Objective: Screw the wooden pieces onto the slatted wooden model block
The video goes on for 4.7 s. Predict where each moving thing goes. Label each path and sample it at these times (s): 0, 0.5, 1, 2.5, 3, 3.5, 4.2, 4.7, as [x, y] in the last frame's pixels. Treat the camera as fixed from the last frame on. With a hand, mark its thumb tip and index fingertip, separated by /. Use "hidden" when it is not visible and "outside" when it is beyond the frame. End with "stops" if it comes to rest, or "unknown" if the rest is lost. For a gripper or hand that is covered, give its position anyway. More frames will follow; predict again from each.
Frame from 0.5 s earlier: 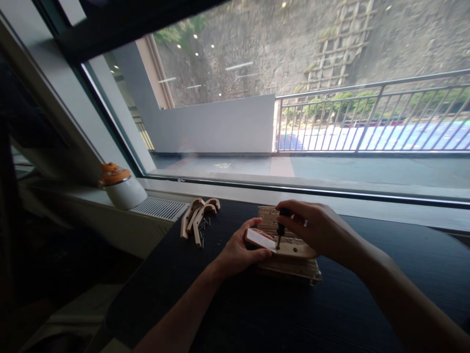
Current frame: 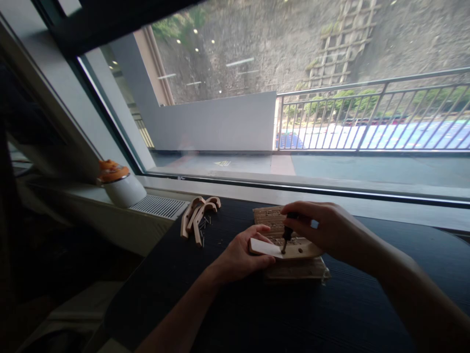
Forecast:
slatted wooden block: [289, 245] [289, 246] [288, 246] [278, 232] [302, 263] [306, 283] [307, 294] [305, 290]
curved wooden piece with holes: [283, 251] [282, 251] [282, 251] [273, 228] [283, 269] [280, 289] [283, 303] [283, 302]
black-handled screwdriver: [288, 233] [285, 234] [285, 232] [287, 218] [319, 303] [334, 351] outside outside
left hand: [275, 263]/[271, 230] [275, 261]/[272, 232] [275, 260]/[272, 232] [265, 232]/[261, 219] [271, 270]/[267, 244] [266, 286]/[266, 258] [270, 305]/[266, 256] [273, 307]/[265, 255]
right hand: [287, 220]/[281, 217] [286, 224]/[269, 213] [282, 221]/[274, 215] [283, 219]/[283, 216] [325, 320]/[311, 295] outside/[337, 341] outside outside

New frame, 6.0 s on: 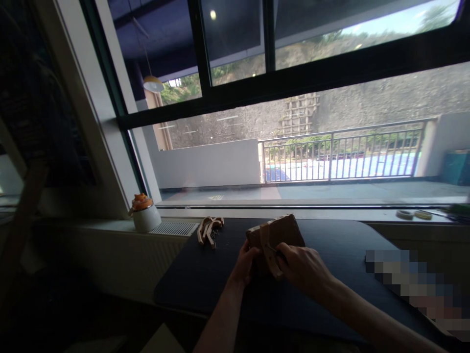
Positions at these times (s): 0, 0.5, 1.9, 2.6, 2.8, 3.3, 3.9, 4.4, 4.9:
right hand: [281, 254]/[283, 259] [290, 255]/[282, 260] [283, 256]/[278, 251] [291, 261]/[276, 256] [289, 262]/[275, 256] [292, 260]/[280, 258] [288, 260]/[286, 263] [290, 260]/[278, 255] [283, 256]/[284, 264]

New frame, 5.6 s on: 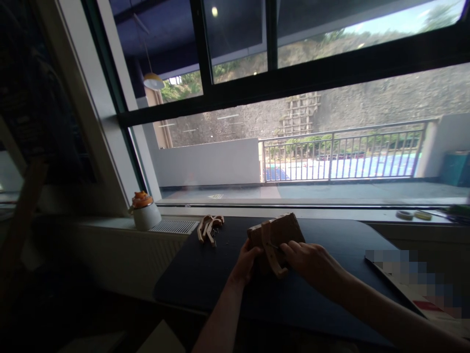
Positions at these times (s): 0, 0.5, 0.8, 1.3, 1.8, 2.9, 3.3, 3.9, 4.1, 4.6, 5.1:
left hand: [263, 250]/[259, 232] [263, 250]/[258, 232] [263, 250]/[258, 233] [263, 249]/[259, 233] [263, 250]/[260, 233] [264, 250]/[259, 232] [265, 250]/[261, 234] [264, 250]/[262, 237] [265, 248]/[256, 231] [264, 243]/[263, 221] [263, 237]/[267, 224]
right hand: [293, 255]/[286, 257] [288, 257]/[283, 250] [290, 258]/[279, 257] [284, 252]/[281, 250] [292, 260]/[281, 256] [285, 251]/[286, 254] [293, 259]/[280, 254] [285, 248]/[283, 250] [287, 258]/[281, 255] [289, 261]/[281, 259] [284, 261]/[282, 257]

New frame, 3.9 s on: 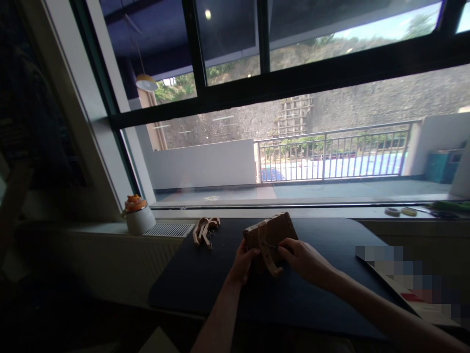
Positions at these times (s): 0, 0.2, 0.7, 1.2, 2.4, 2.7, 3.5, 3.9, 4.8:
black-handled screwdriver: [280, 247] [274, 247] [274, 250] [277, 255] [271, 255] [275, 254] [276, 255] [279, 253] [280, 249]
left hand: [259, 250]/[257, 238] [260, 248]/[251, 231] [259, 243]/[258, 221] [258, 238]/[262, 224] [260, 239]/[260, 227] [259, 239]/[260, 227] [261, 241]/[261, 226] [259, 240]/[266, 223] [259, 248]/[271, 231]
right hand: [280, 248]/[278, 249] [281, 257]/[276, 255] [284, 260]/[276, 259] [279, 261]/[276, 256] [276, 265]/[271, 262] [275, 256]/[272, 252] [276, 257]/[275, 264] [284, 262]/[276, 250] [285, 256]/[278, 249]

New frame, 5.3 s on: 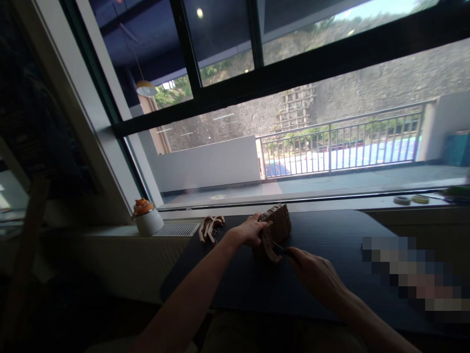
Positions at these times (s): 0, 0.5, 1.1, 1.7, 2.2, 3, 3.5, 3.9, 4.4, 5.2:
black-handled screwdriver: [284, 251] [281, 254] [280, 246] [279, 243] [279, 245] [280, 242] [279, 242] [277, 240] [281, 241] [281, 240]
right hand: [291, 255]/[285, 251] [286, 254]/[285, 258] [283, 251]/[278, 247] [292, 251]/[277, 244] [284, 249]/[278, 246] [282, 245]/[281, 251] [279, 242]/[281, 255] [288, 250]/[279, 246] [282, 241]/[281, 249] [281, 242]/[284, 252]

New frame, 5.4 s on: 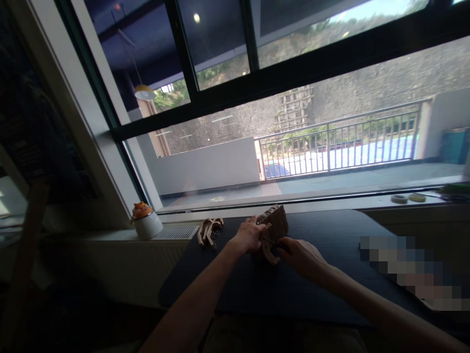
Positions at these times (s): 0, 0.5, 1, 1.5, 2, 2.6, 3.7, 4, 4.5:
right hand: [280, 247]/[279, 250] [279, 241]/[279, 248] [290, 251]/[278, 246] [281, 250]/[278, 251] [290, 256]/[278, 252] [284, 253]/[278, 248] [275, 242]/[276, 249] [290, 253]/[278, 246] [281, 244]/[281, 254]

